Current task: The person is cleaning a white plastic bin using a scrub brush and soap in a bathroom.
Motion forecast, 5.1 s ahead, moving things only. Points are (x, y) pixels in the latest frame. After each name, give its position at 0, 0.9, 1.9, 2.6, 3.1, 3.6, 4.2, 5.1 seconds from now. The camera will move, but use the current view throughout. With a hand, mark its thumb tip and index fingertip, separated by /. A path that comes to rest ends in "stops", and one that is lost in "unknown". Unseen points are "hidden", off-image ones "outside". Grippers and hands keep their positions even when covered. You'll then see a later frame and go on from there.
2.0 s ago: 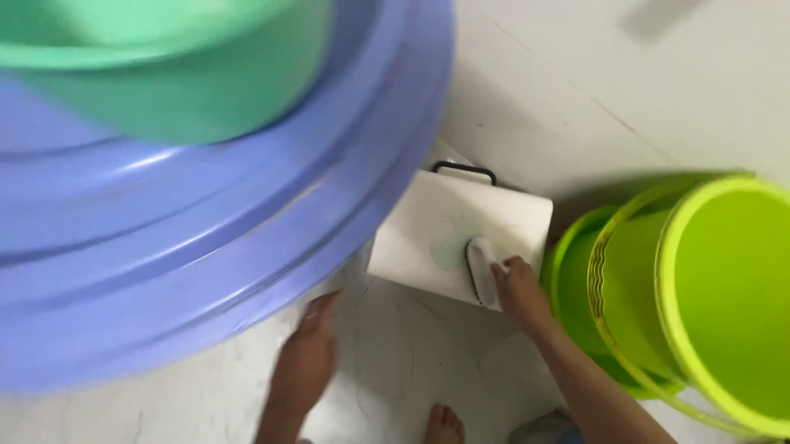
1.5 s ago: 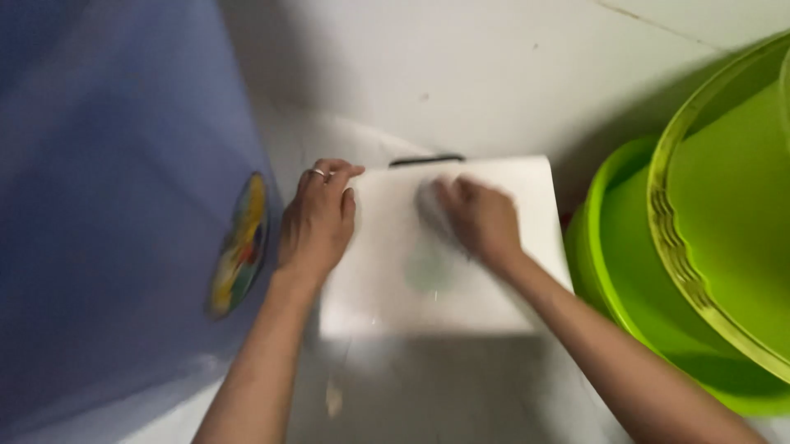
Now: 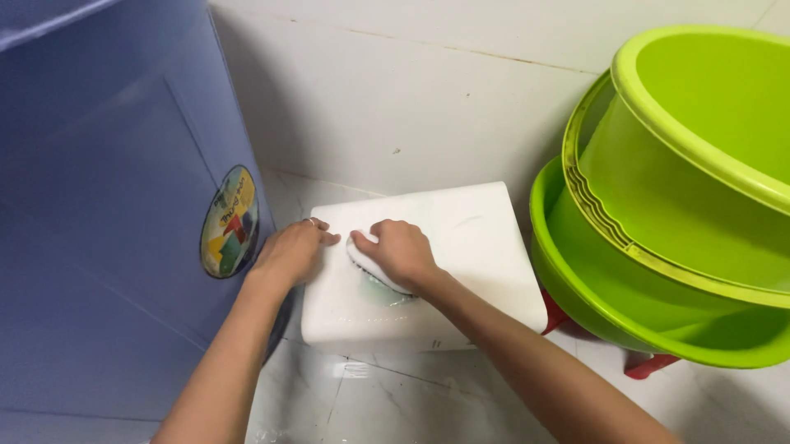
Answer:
white scrub brush: (377, 265) (425, 222) (437, 222) (357, 275) (458, 233) (336, 310) (469, 230) (414, 285)
left hand: (310, 246)/(339, 237) (305, 245)/(338, 233) (306, 242)/(321, 205) (308, 240)/(321, 198) stops
right hand: (358, 232)/(380, 240) (401, 196)/(425, 219) (403, 205)/(432, 226) (334, 245)/(360, 259) (436, 201)/(460, 223) (306, 294)/(337, 297) (452, 192)/(474, 215) (388, 250)/(419, 273)

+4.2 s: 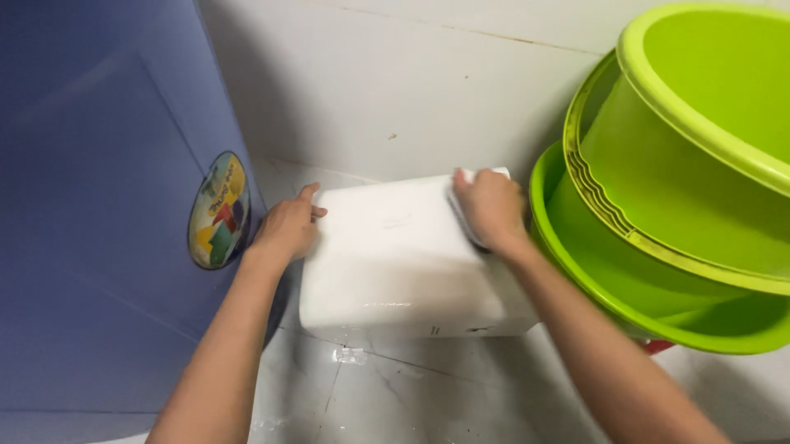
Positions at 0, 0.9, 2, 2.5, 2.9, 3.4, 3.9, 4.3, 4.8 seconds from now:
white scrub brush: (472, 212) (417, 269) (338, 284) (341, 309) (449, 196) (434, 224) (362, 284) (461, 195) (401, 310)
left hand: (302, 223)/(313, 181) (303, 228)/(314, 183) (292, 183)/(283, 145) (294, 187)/(287, 150) (313, 199)/(318, 179) (318, 203)/(322, 187) (310, 195)/(304, 170) (306, 169)/(303, 143) (311, 179)/(314, 157)
right hand: (454, 174)/(476, 198) (390, 235)/(422, 257) (293, 271)/(340, 271) (300, 300)/(332, 294) (420, 169)/(448, 189) (406, 194)/(437, 212) (328, 269)/(363, 272) (440, 160)/(461, 184) (378, 314)/(412, 318)

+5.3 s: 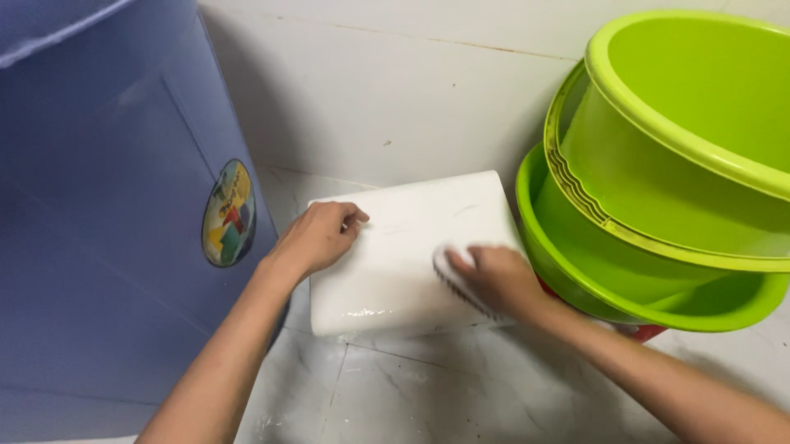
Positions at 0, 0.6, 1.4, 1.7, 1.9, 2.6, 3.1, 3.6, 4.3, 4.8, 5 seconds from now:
white plastic bin: (417, 255) (417, 250) (407, 249) (402, 237) (391, 223) (410, 198) (407, 200) (404, 206) (387, 224) stops
white scrub brush: (464, 281) (375, 236) (366, 236) (356, 222) (350, 176) (357, 188) (334, 238) (449, 198) (483, 217) (463, 156) (489, 212)
left hand: (352, 229)/(362, 220) (380, 226)/(360, 211) (376, 216)/(363, 213) (358, 201)/(343, 194) (348, 160)/(331, 152) (362, 170)/(347, 164) (338, 237)/(322, 229) (449, 201)/(436, 174) (463, 225)/(481, 208) (454, 166)/(457, 135) (496, 214)/(501, 197)
right hand: (450, 259)/(479, 272) (376, 194)/(380, 218) (525, 297)/(524, 301) (517, 257)/(518, 257) (487, 170)/(494, 174) (462, 74)/(472, 90) (456, 75)/(466, 93) (464, 93)/(473, 109) (470, 113)/(474, 126) stops

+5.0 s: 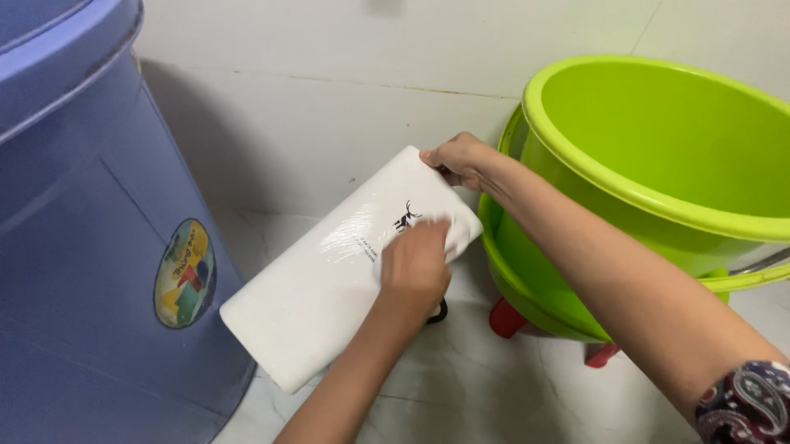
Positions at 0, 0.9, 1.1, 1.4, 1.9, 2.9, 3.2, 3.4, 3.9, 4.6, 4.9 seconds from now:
white plastic bin: (349, 264) (360, 260) (353, 256) (360, 256) (363, 245) (361, 237) (363, 239) (366, 242) (358, 241) (333, 221) (331, 222)
white scrub brush: (438, 243) (321, 248) (384, 217) (380, 307) (359, 268) (297, 227) (442, 221) (394, 235) (432, 224) (319, 288) (296, 274)
left hand: (445, 245)/(448, 229) (325, 255)/(322, 225) (380, 222)/(372, 195) (368, 325)/(376, 297) (359, 274)/(349, 249) (301, 208)/(284, 213) (443, 222)/(433, 211) (389, 242)/(375, 214) (434, 227)/(419, 215) (316, 266)/(308, 278) (289, 255)/(286, 269)
right hand: (420, 152)/(426, 160) (424, 151)/(428, 159) (422, 149)/(427, 160) (426, 153)/(436, 166) (431, 151)/(440, 162) (457, 176)/(464, 183) (459, 175)/(466, 179) (460, 174)/(467, 177) (453, 172)/(466, 185) (427, 172)/(440, 174) (410, 266)/(417, 254)

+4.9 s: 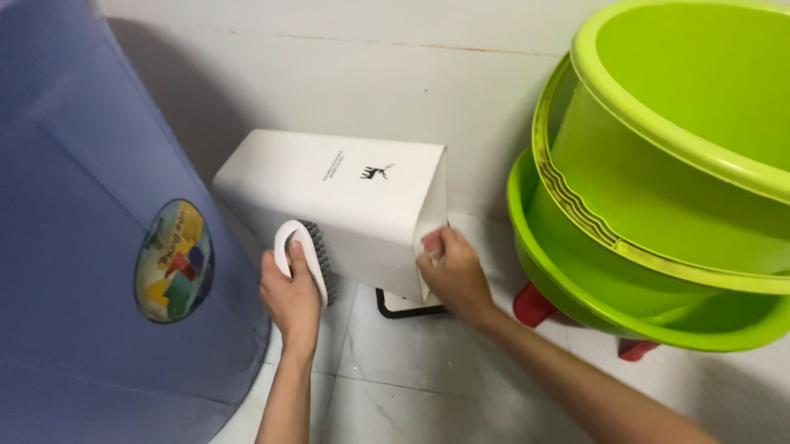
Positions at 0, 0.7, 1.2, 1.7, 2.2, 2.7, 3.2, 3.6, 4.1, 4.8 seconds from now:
white plastic bin: (339, 207) (352, 207) (374, 238) (373, 242) (369, 236) stops
white scrub brush: (302, 261) (307, 274) (375, 257) (347, 268) (314, 274) (320, 257) (310, 253) (422, 303) (430, 300) (354, 259)
left hand: (295, 242)/(293, 256) (303, 256)/(298, 263) (377, 242)/(354, 233) (356, 255)/(341, 264) (323, 260)/(304, 254) (325, 240)/(305, 237) (310, 233)/(293, 231) (431, 298)/(419, 279) (436, 299)/(415, 279) (356, 255)/(337, 239)
right hand: (423, 254)/(431, 241) (417, 214)/(428, 214) (461, 209)/(471, 218) (460, 206)/(473, 212) (456, 202)/(470, 212) (459, 197)/(471, 205) (459, 196)/(469, 200) stops

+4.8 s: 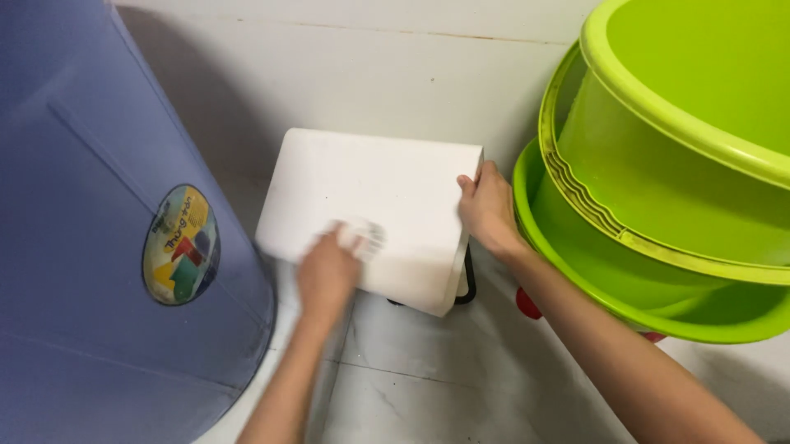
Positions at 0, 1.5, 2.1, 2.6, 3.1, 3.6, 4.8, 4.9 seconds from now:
white plastic bin: (373, 216) (372, 223) (369, 223) (372, 234) (371, 249) (357, 248) (362, 253) (366, 253)
white scrub brush: (358, 244) (325, 263) (314, 213) (438, 217) (297, 201) (406, 196) (329, 197) (352, 214)
left hand: (359, 240)/(340, 225) (324, 239)/(308, 235) (316, 188)/(295, 182) (442, 203)/(425, 187) (303, 172)/(285, 169) (417, 188)/(401, 174) (338, 173)/(322, 167) (365, 208)/(350, 196)
right hand: (462, 176)/(474, 181) (462, 177)/(474, 180) (460, 183)/(472, 187) (478, 198)/(479, 207) (459, 238)/(455, 253) (455, 242)/(451, 259) (457, 246)/(453, 262) (459, 248)/(456, 264)

